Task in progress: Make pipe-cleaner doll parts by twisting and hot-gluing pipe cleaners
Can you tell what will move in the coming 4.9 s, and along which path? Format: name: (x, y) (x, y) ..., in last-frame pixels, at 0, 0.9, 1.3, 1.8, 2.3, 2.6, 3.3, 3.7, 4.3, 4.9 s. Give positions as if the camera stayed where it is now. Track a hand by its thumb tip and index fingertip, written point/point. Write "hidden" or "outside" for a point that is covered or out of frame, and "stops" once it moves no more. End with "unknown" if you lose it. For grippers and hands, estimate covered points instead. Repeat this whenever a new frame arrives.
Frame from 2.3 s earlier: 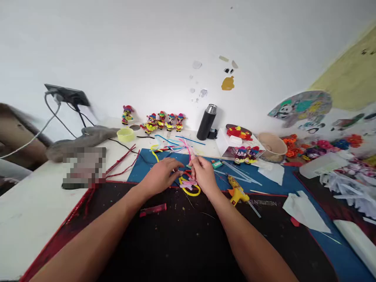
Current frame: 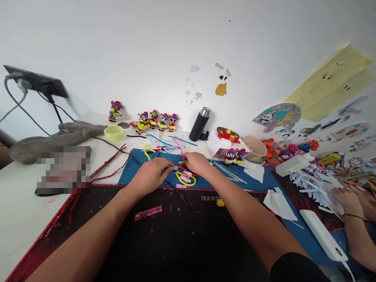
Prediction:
small pale pink pipe-cleaner piece: (182, 186) (182, 186) (182, 186) (182, 186) (182, 186) (182, 186) (180, 187) (182, 173) (178, 165) (181, 169)
left hand: (173, 167)/(174, 169) (177, 173)/(178, 174) (179, 176)/(178, 179) (180, 182)/(176, 185) (176, 164)/(171, 168) (176, 165)/(171, 171) (178, 168)/(173, 172) (182, 173)/(175, 174) (179, 167)/(173, 167) (177, 168)/(175, 171)
right hand: (184, 162)/(184, 162) (176, 176)/(179, 179) (177, 182)/(179, 185) (176, 188)/(176, 193) (192, 177)/(191, 181) (196, 175)/(194, 177) (181, 186)/(179, 186) (180, 171)/(180, 174) (176, 162)/(176, 167) (176, 165)/(176, 167)

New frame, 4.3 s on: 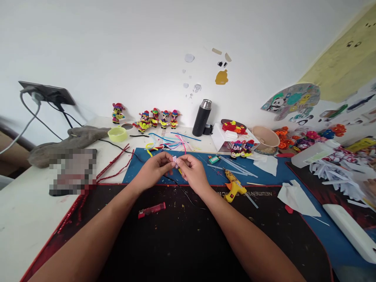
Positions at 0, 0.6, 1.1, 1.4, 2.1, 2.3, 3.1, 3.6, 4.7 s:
yellow hot glue gun: (234, 186) (234, 186) (234, 186) (234, 186) (234, 186) (234, 186) (236, 182) (222, 175) (193, 156)
small pale pink pipe-cleaner piece: (175, 161) (180, 164) (185, 167) (187, 167) (186, 167) (184, 168) (181, 174) (184, 182) (179, 171)
left hand: (179, 163)/(174, 163) (178, 164)/(177, 167) (182, 170)/(179, 177) (182, 170)/(180, 177) (180, 170)/(177, 173) (180, 170)/(176, 173) (180, 172)/(178, 177) (184, 177)/(184, 179) (179, 170)/(181, 168)
right hand: (176, 158)/(178, 164) (177, 161)/(178, 163) (180, 161)/(179, 165) (181, 161)/(181, 168) (195, 163)/(192, 170) (218, 173)/(215, 180) (227, 191)/(227, 190) (213, 190)/(211, 186) (189, 169)/(194, 170)

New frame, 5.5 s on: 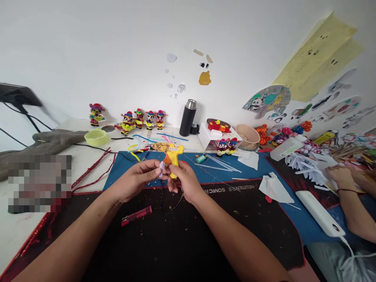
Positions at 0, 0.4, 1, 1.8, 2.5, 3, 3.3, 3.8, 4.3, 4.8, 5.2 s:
yellow hot glue gun: (172, 155) (187, 143) (198, 134) (222, 161) (224, 149) (223, 153) (228, 146) (225, 152) (234, 148) (245, 145) (262, 154)
small pale pink pipe-cleaner piece: (162, 167) (152, 157) (145, 149) (151, 154) (157, 159) (158, 160) (159, 161) (161, 163) hidden hidden hidden
left hand: (163, 170)/(165, 171) (153, 157)/(156, 161) (148, 151)/(147, 154) (152, 156)/(153, 158) (158, 160)/(159, 164) (160, 161)/(161, 165) (161, 163)/(161, 167) (164, 165)/(162, 169) (188, 172)/(190, 165) (213, 168)/(211, 169) (209, 173)/(209, 172)
right hand: (168, 165)/(168, 169) (180, 154)/(176, 153) (185, 146)/(176, 147) (207, 170)/(207, 176) (214, 156)/(218, 164) (213, 162)/(212, 166) (216, 152)/(215, 156) (213, 158)/(214, 161) (217, 155)/(216, 159) (221, 155)/(219, 161) (232, 161)/(228, 167)

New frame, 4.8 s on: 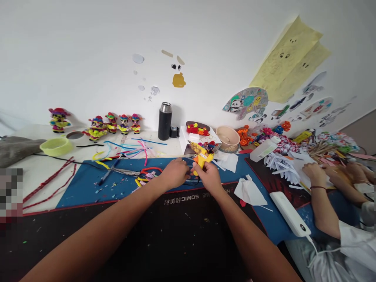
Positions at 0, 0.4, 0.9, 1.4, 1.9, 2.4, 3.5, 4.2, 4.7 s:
yellow hot glue gun: (202, 156) (213, 166) (214, 175) (213, 176) (214, 176) (215, 176) (215, 177) (214, 177) (209, 180)
left hand: (188, 174)/(187, 174) (184, 179)/(185, 178) (193, 167)/(192, 167) (194, 164)/(192, 163) (200, 188)/(196, 194) (195, 184)/(190, 190) (190, 182)/(185, 191) (199, 185)/(196, 190) (193, 188)/(185, 193)
right hand: (192, 162)/(193, 168) (202, 168)/(200, 174) (202, 176)/(199, 184) (201, 177)/(198, 181) (203, 179)/(198, 183) (205, 179)/(199, 179) (205, 179)/(200, 180) (205, 180)/(200, 180) (197, 184)/(191, 184)

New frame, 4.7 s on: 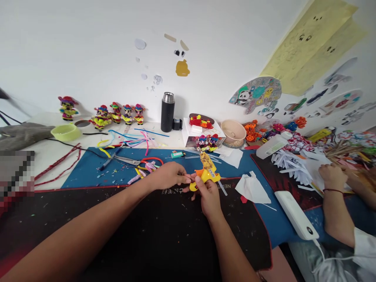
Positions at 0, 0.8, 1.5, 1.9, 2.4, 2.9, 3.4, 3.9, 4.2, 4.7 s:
yellow hot glue gun: (207, 172) (210, 172) (207, 172) (207, 172) (206, 172) (196, 171) (164, 151) (151, 149) (148, 152) (149, 152)
small pale pink pipe-cleaner piece: (134, 179) (134, 179) (134, 179) (134, 179) (134, 179) (134, 175) (117, 138) (118, 144) (117, 145) (119, 147)
left hand: (191, 180)/(183, 185) (154, 129)/(144, 138) (145, 138)/(135, 134) (119, 117)/(123, 129) (129, 165)/(131, 162) (136, 174)/(133, 177) (120, 139)/(123, 139) (121, 146)/(121, 146) (120, 146)/(120, 148) (122, 147)/(124, 149)
right hand: (195, 176)/(189, 176) (199, 173)/(196, 176) (196, 174)/(194, 177) (196, 174)/(193, 177) (194, 174)/(193, 177) (184, 177)/(184, 177) (158, 157)/(156, 157) (144, 148)/(140, 156) (138, 153)/(136, 165) (139, 154)/(143, 176)

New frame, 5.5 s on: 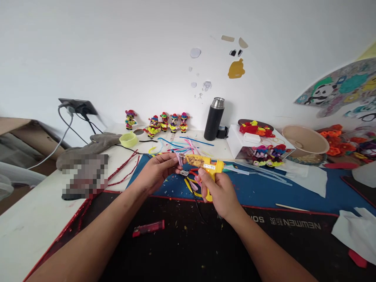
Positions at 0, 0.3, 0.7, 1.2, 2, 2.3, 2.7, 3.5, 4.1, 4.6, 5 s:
left hand: (182, 159)/(182, 159) (181, 159)/(182, 159) (182, 159)/(182, 159) (181, 158)/(182, 160) (181, 158)/(181, 161) (180, 158)/(181, 160) (182, 159)/(181, 162) (179, 157)/(179, 158) (177, 156)/(176, 157) stops

